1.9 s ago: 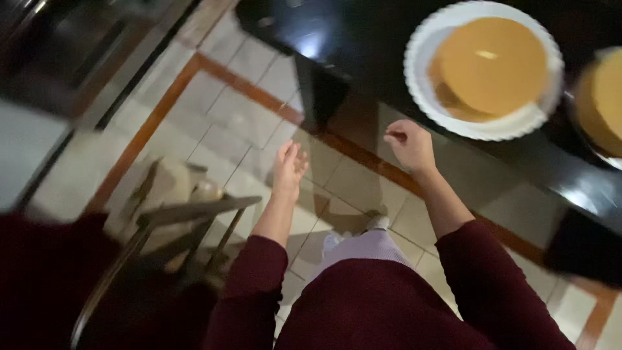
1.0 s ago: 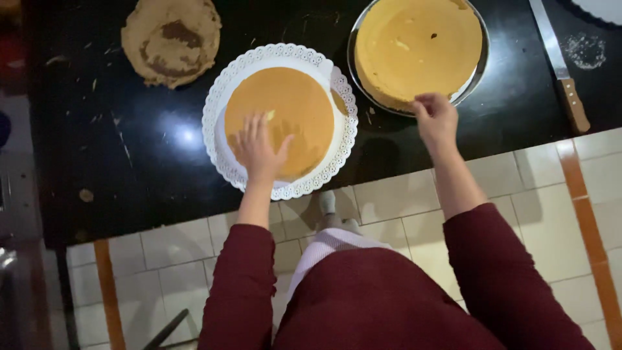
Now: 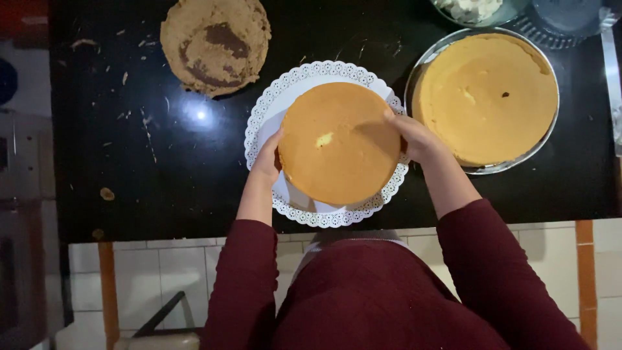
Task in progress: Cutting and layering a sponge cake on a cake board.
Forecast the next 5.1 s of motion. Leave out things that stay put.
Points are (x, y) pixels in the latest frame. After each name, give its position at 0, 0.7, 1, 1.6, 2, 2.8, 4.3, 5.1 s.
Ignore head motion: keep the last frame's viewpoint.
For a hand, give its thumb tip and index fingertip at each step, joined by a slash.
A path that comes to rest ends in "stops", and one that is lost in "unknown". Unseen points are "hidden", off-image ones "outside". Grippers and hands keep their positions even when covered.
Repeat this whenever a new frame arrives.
sponge cake with dark crust: (339, 143) (305, 135) (306, 139) (310, 139) (312, 145) (301, 140) (328, 139) (328, 139)
long knife with wooden handle: (614, 92) (614, 92) (614, 92) (614, 92) (614, 92) (614, 92) outside (429, 169)
left hand: (276, 128)/(292, 124) (223, 153)/(244, 131) (237, 145)/(249, 133) (309, 144)/(295, 122) (334, 140)/(327, 123) (371, 131)/(368, 126) (356, 148)/(350, 141) (353, 146)/(350, 138)
right hand: (390, 108)/(382, 114) (351, 184)/(332, 158) (353, 187)/(338, 145) (371, 143)/(381, 116) (448, 124)/(452, 117) (553, 154)/(560, 148) outside/(596, 196) (431, 206)/(424, 219)

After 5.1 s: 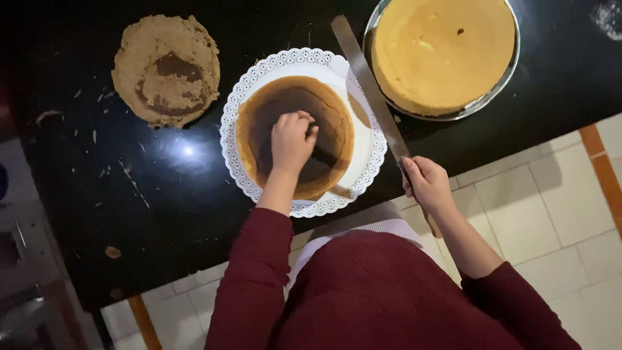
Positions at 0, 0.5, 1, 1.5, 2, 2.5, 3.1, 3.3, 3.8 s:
long knife with wooden handle: (386, 124) (381, 162) (407, 193) (401, 192) (397, 172) (411, 166) (413, 168) (412, 180) (413, 187)
left hand: (314, 128)/(310, 122) (322, 126)/(311, 111) (324, 128)/(306, 109) (322, 127)/(306, 110) (321, 128)/(307, 110) (317, 130)/(305, 112) (313, 130)/(303, 112) (311, 129)/(303, 111) (304, 127)/(298, 109)
right hand: (405, 161)/(403, 176) (393, 182)/(398, 195) (415, 203)/(424, 210) (406, 203)/(416, 208) (401, 183)/(412, 187) (416, 179)/(429, 185) (417, 176)/(429, 177) (413, 185)/(426, 186) (419, 191)/(434, 194)

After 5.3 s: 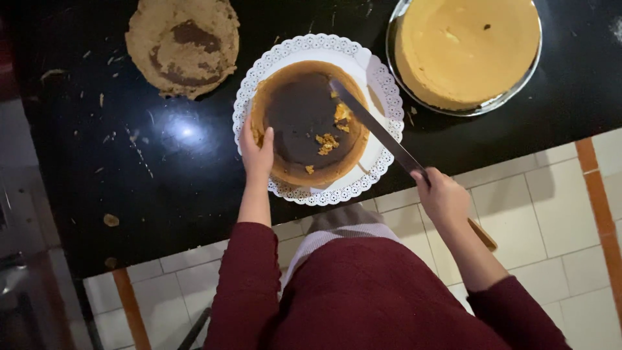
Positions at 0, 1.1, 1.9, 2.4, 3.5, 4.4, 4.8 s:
sponge cake with dark crust: (309, 123) (299, 113) (301, 115) (301, 120) stops
long knife with wooden handle: (408, 162) (399, 159) (381, 133) (387, 135) (380, 128) (383, 130) (387, 132)
right hand: (414, 172)/(426, 181) (403, 167)/(413, 172) (386, 142)/(396, 145) (388, 141)/(399, 141) (376, 131)/(387, 131) (379, 133)/(385, 131) (380, 136)/(388, 133)

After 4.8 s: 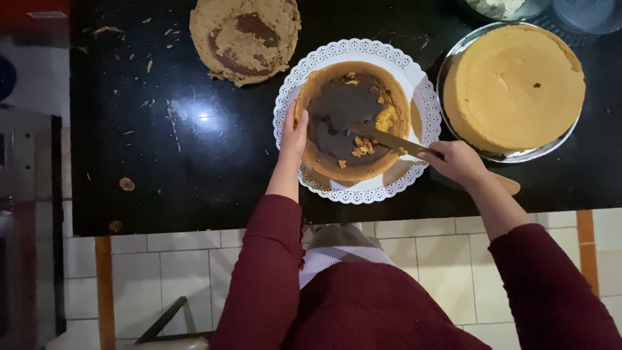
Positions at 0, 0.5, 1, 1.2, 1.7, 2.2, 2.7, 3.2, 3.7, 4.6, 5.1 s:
long knife with wooden handle: (426, 154) (427, 156) (422, 165) (416, 165) (394, 158) (409, 159) (428, 149) (430, 145) (426, 143) (423, 143) (427, 136)
small piece of cake crust: hidden hidden hidden hidden hidden (316, 144) (323, 153) (326, 156) (285, 143) hidden hidden
small dark crust scrap: hidden hidden hidden hidden hidden hidden hidden hidden hidden (307, 142) (272, 140)
left hand: (306, 112)/(295, 100) (297, 110)/(295, 102) (293, 109)/(294, 100) (288, 108)/(294, 101) (284, 112)/(290, 107) (309, 145)/(300, 115) (315, 155)/(315, 134) (314, 158)/(313, 148) (275, 138)/(271, 131) (295, 149)/(308, 142) (263, 147)/(265, 138)
right hand: (418, 156)/(426, 155) (421, 158)/(426, 157) (421, 170)/(427, 168) (412, 169)/(418, 166) (403, 167)/(410, 165) (415, 164)/(426, 163) (438, 158)/(447, 157) (439, 159)/(448, 161) (437, 156)/(442, 159) (433, 157)/(438, 162) (437, 153)/(439, 161)

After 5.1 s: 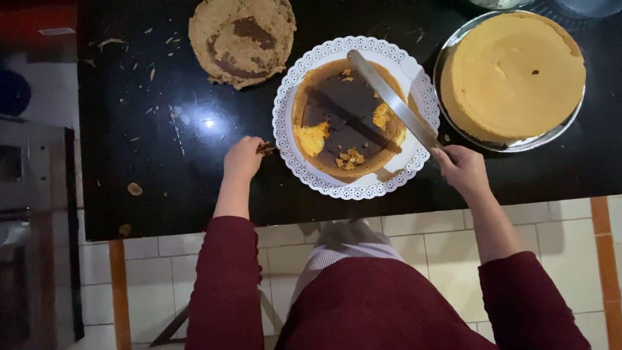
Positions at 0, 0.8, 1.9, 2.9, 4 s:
long knife with wooden handle: (423, 134) (432, 128) (429, 125) (419, 131) (456, 174)
small dark crust scrap: (265, 148) (246, 136) (246, 136) hidden hidden
large piece of cake crust: hidden (333, 99) (336, 105) (266, 135) (258, 136)
left hand: (260, 154)/(261, 145) (308, 120)/(317, 108) (309, 103)/(323, 85) (271, 158)/(260, 121) (352, 131)/(347, 116)
right hand: (433, 151)/(436, 159) (442, 152)/(447, 165) (440, 147)/(440, 159) (432, 151)/(435, 165) (463, 183)/(471, 182)

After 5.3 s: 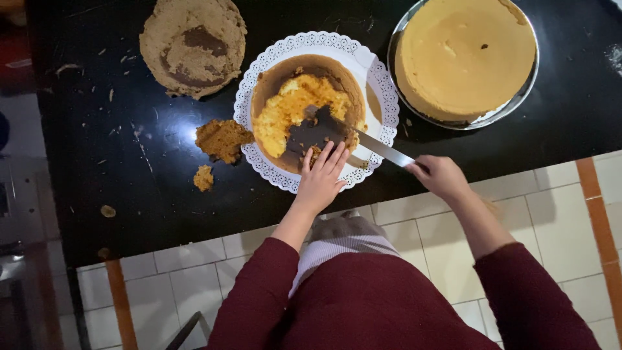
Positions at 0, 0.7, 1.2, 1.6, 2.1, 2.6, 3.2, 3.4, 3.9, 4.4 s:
sponge cake with dark crust: (308, 114) (303, 120) (308, 123) (309, 122) (312, 121) (313, 120) (312, 117) (309, 116) (304, 117) (296, 118)
long knife with wooden handle: (405, 161) (388, 148) (383, 147) (409, 148) (406, 149) (415, 155) (400, 173) (411, 186) (385, 195) (356, 188)
left hand: (347, 184)/(347, 150) (316, 173)/(274, 142) (314, 178)/(271, 138) (314, 177)/(271, 136) (315, 175)/(271, 134) (316, 175)/(272, 134) (312, 171)/(269, 131) (310, 170)/(267, 130) (311, 168)/(268, 131) (305, 167)/(273, 134)
right hand: (408, 166)/(416, 166) (394, 152)/(401, 148) (396, 152)/(399, 147) (415, 153)/(421, 149) (412, 155)/(416, 149) (422, 162)/(426, 156) (402, 178)/(409, 178) (415, 194)/(423, 194) (387, 204)/(396, 206) (356, 195)/(367, 201)

